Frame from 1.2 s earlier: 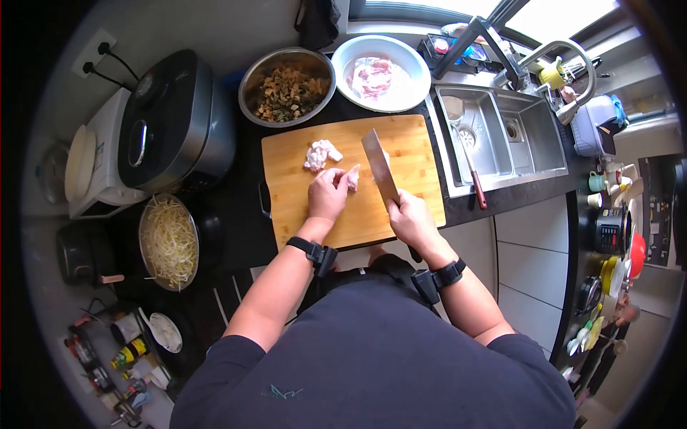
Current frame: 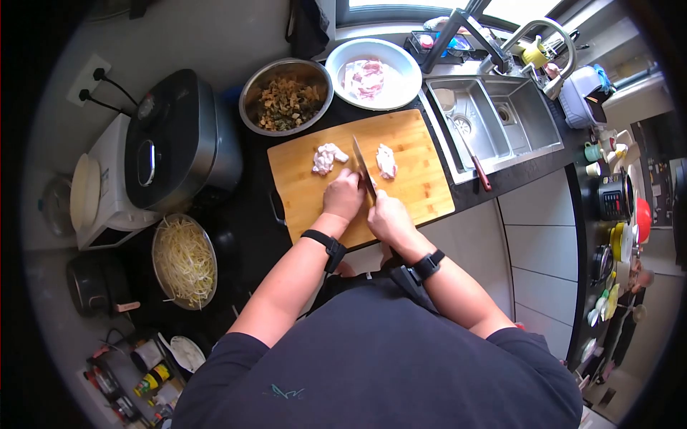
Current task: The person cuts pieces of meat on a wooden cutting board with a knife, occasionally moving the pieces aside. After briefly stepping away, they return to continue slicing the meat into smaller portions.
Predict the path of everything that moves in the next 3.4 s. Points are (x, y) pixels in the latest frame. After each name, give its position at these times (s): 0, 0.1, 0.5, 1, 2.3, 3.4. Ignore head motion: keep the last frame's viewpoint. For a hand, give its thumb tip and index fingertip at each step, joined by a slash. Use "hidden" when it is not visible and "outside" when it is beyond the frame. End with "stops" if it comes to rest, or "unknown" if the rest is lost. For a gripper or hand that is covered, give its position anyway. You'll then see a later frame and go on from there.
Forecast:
steel cleaver with black handle: (367, 178) (373, 191) (365, 175) (385, 158) (357, 172) (325, 167)
pile of cut pork pieces: (327, 158) (327, 158) (327, 158) (327, 158) (328, 164) (313, 163)
left hand: (362, 181)/(359, 182) (363, 180)/(359, 180) (362, 181)/(358, 181) (359, 188)/(358, 187) (311, 186)/(294, 172) (311, 177)/(302, 148)
right hand: (375, 206)/(380, 202) (381, 219)/(385, 217) (372, 202)/(374, 204) (389, 180)/(386, 180) (357, 185)/(354, 187) (329, 189)/(332, 187)

